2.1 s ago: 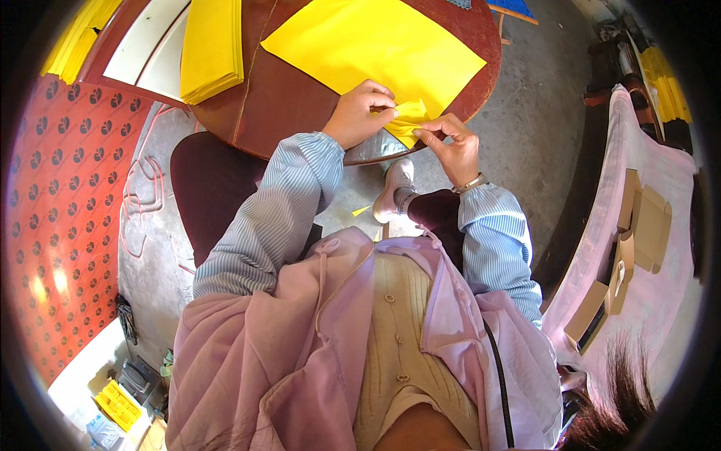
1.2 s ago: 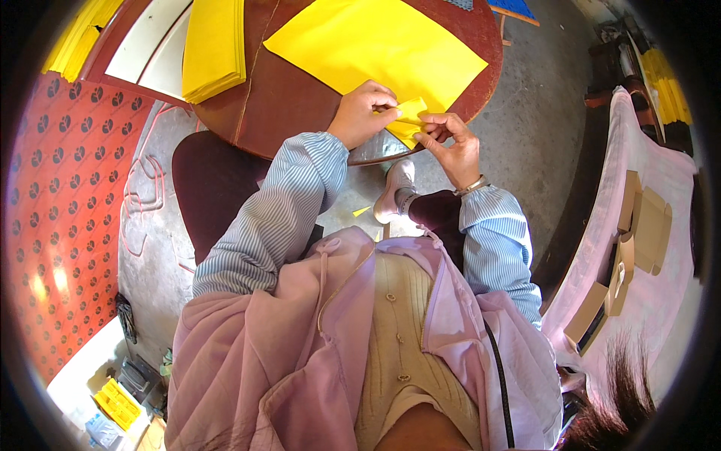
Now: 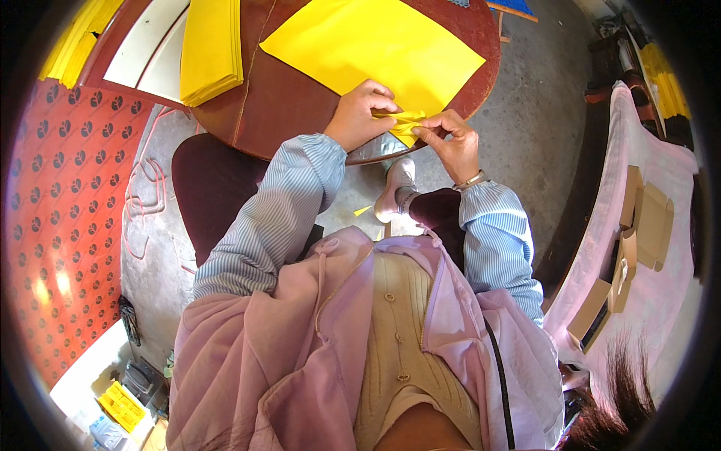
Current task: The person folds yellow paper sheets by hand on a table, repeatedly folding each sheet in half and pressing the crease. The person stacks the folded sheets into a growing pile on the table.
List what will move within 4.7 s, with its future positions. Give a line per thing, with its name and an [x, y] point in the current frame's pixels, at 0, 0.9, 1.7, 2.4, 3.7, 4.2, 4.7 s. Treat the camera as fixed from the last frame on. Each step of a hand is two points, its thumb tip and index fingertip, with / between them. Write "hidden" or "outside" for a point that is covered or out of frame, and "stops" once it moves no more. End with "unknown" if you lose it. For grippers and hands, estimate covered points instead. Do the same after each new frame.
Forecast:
right hand: [416, 129]/[422, 124] [419, 132]/[422, 125] [419, 128]/[421, 124] [446, 1]/outside [415, 140]/[412, 128] [412, 155]/[403, 138] [407, 143]/[408, 134]

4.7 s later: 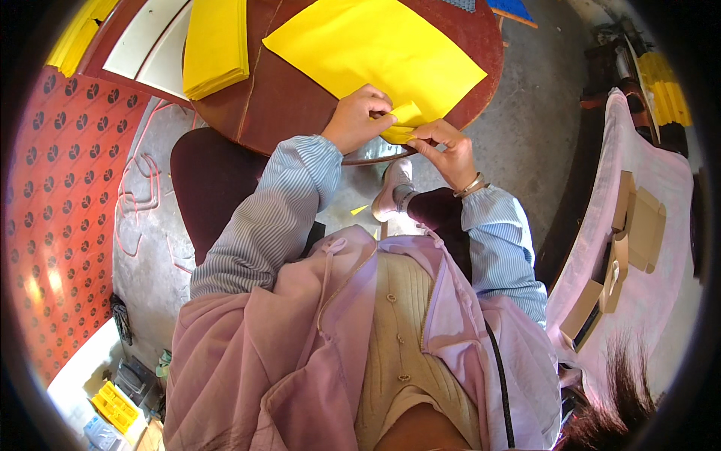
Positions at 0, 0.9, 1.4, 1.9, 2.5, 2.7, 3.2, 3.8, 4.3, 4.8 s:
bunch of yellow paper sheets: [376, 56] [377, 55] [377, 54] [377, 54] [378, 54] [378, 54] [377, 54] [376, 54] [382, 59] [391, 65]
left hand: [393, 121]/[389, 113] [393, 120]/[387, 112] [388, 121]/[387, 113] [389, 117]/[383, 109] [386, 128]/[390, 114] [390, 129]/[389, 114] [390, 116]/[384, 108] [381, 130]/[391, 117] [418, 134]/[415, 124] [406, 120]/[404, 112]
right hand: [412, 144]/[413, 135] [413, 138]/[420, 127] [411, 137]/[415, 132] [411, 138]/[418, 127] [410, 137]/[415, 131] [409, 136]/[413, 129] [412, 138]/[415, 132] [410, 136]/[414, 132] [435, 142]/[436, 112] [445, 142]/[441, 126]

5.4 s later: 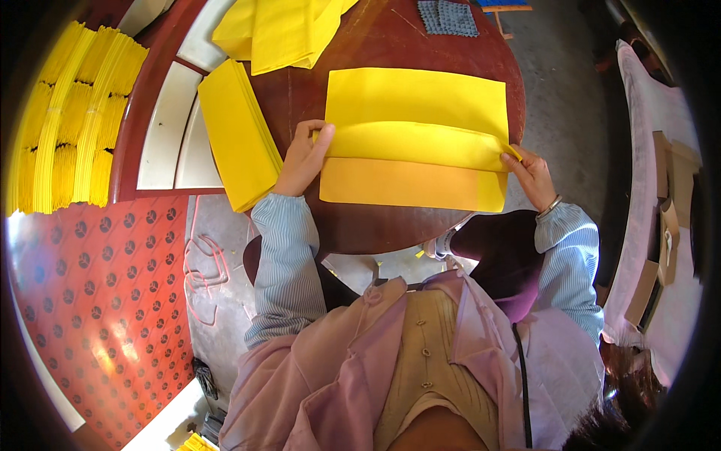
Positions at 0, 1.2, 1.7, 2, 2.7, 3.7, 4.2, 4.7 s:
bunch of yellow paper sheets: [416, 126] [417, 124] [416, 119] [416, 117] [418, 114] [414, 111] [403, 161] [417, 155]
left hand: [328, 126]/[320, 120] [337, 150]/[295, 123] [339, 141]/[328, 113] [374, 142]/[360, 119] [406, 139]/[365, 104] [402, 128]/[387, 119] [376, 129]/[385, 113] [401, 121]/[417, 113]
right hand: [505, 157]/[501, 152] [492, 159]/[510, 129] [491, 160]/[506, 124] [486, 156]/[502, 120] [442, 142]/[453, 111] [473, 137]/[479, 113] [494, 120]/[495, 104] [471, 110]/[482, 87]

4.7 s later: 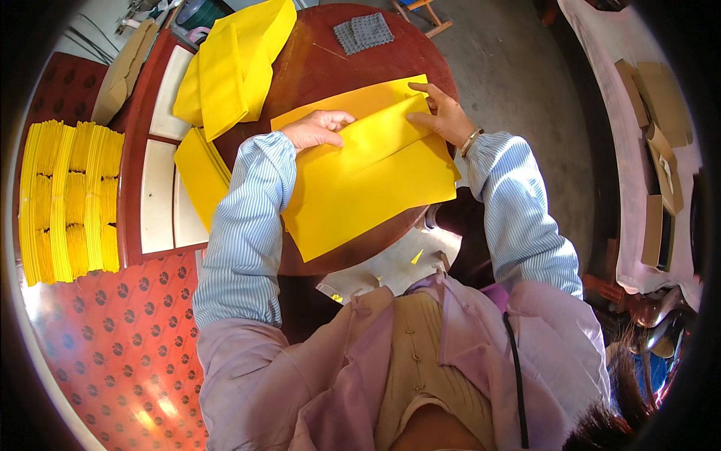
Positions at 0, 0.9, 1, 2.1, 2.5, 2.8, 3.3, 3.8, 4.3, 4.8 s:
bunch of yellow paper sheets: [366, 169] [367, 169] [368, 169] [354, 159] [357, 155] [356, 157] [353, 157] [357, 159] stops
left hand: [342, 144]/[357, 132] [354, 176]/[358, 156] [354, 176]/[357, 156] [297, 215]/[287, 194] [305, 205]/[266, 185] [302, 201]/[265, 187] [306, 203]/[263, 180] [299, 194]/[261, 181] [299, 199]/[260, 179] [296, 203]/[258, 182]
right hand: [401, 112]/[411, 85] [452, 134]/[444, 111] [454, 142]/[445, 116] [441, 138]/[434, 133] [443, 134]/[440, 125] [438, 142]/[439, 108] [443, 149]/[445, 107] [450, 141]/[456, 106] stops

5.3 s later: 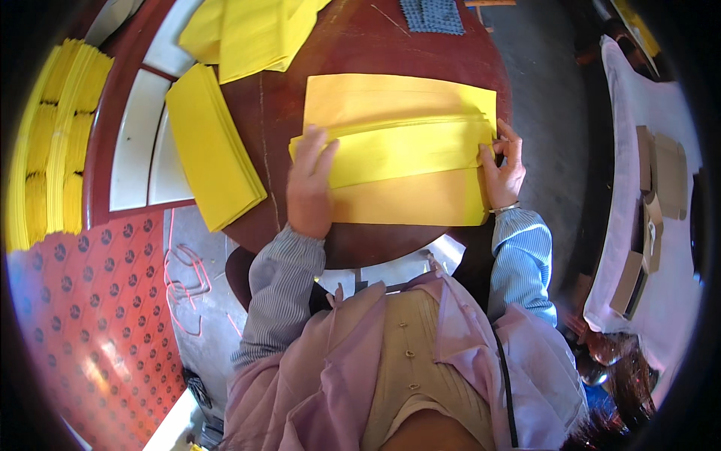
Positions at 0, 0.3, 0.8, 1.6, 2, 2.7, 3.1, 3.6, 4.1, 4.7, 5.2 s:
bunch of yellow paper sheets: [397, 150] [395, 147] [388, 144] [382, 135] [389, 140] [392, 141] [392, 143] stops
left hand: [322, 171]/[328, 138] [366, 157]/[346, 125] [380, 151]/[354, 116] [336, 153]/[314, 122] [352, 159]/[354, 142] [357, 165]/[348, 169] [364, 169]/[360, 157] [365, 169]/[358, 166] [357, 168]/[352, 163] [359, 170]/[361, 162] [369, 172]/[381, 161]
right hand: [483, 147]/[499, 126] [483, 144]/[498, 123] [396, 159]/[398, 124] [405, 152]/[410, 116] [414, 152]/[411, 132] [430, 160]/[435, 156] [432, 158]/[436, 152] [422, 163]/[420, 156] [436, 162]/[438, 159] [437, 164]/[438, 160] [447, 168]/[441, 156]

